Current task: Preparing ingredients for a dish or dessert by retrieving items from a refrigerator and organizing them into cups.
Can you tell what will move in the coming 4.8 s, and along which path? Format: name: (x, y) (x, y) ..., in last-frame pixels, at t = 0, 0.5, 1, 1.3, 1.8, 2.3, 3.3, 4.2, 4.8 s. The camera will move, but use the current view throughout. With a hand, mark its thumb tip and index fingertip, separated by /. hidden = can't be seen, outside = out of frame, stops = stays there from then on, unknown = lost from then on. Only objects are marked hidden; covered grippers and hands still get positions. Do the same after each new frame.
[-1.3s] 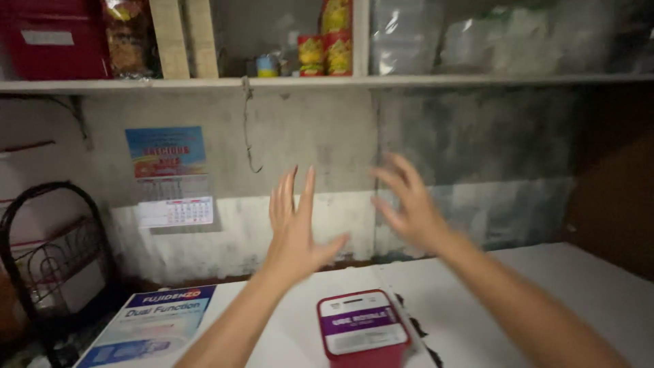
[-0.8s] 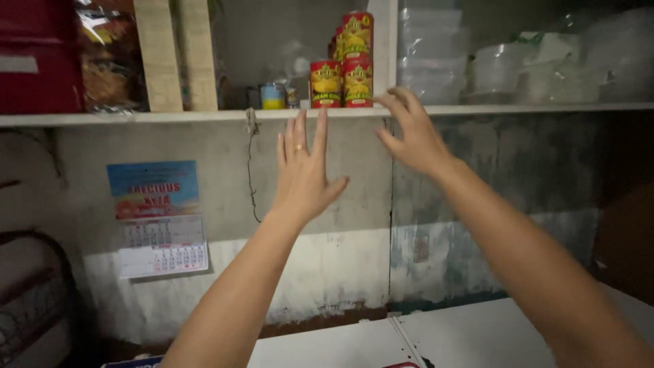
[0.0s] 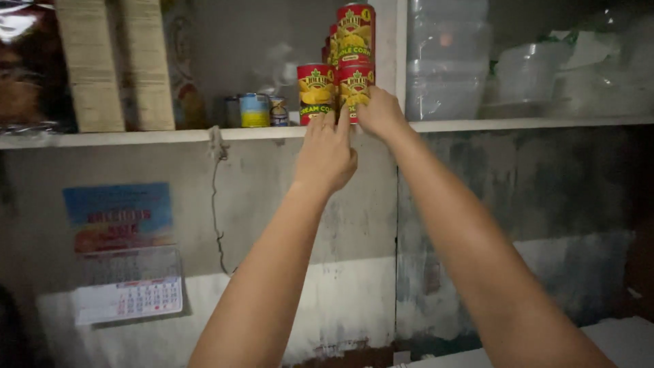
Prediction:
red and yellow whole corn can: (356, 34) (356, 34) (356, 34) (359, 32) (365, 28) (374, 24) hidden hidden hidden
red and yellow whole corn can: (356, 92) (352, 95) (342, 96) (342, 101) (338, 98) (338, 98) hidden hidden hidden
left hand: (349, 148)/(342, 106) (355, 128)/(343, 128) (352, 132)/(344, 127) (356, 132)/(345, 116) (370, 140)/(365, 104) (364, 153)/(353, 118) unknown
right hand: (361, 102)/(366, 95) (342, 100)/(356, 96) (338, 103)/(344, 96) (343, 101)/(356, 88) (353, 57)/(361, 52) (353, 26)/(392, 2) unknown

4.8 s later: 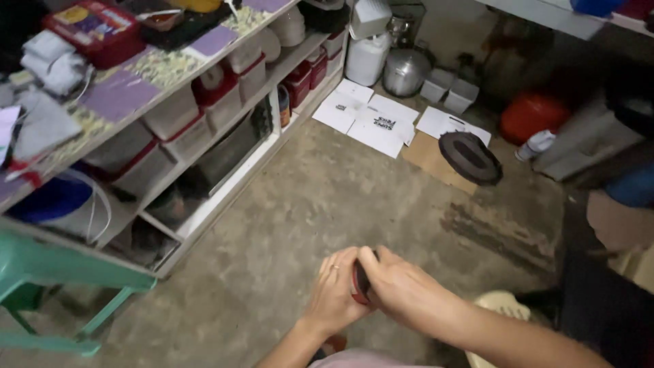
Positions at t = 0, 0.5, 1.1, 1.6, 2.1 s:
red and yellow whole corn can: (363, 278) (363, 115) (382, 34) outside outside
left hand: (376, 300)/(358, 249) (378, 132)/(362, 92) (392, 45)/(383, 13) outside outside
right hand: (373, 287)/(371, 263) (376, 114)/(371, 97) (388, 26)/(387, 12) outside outside

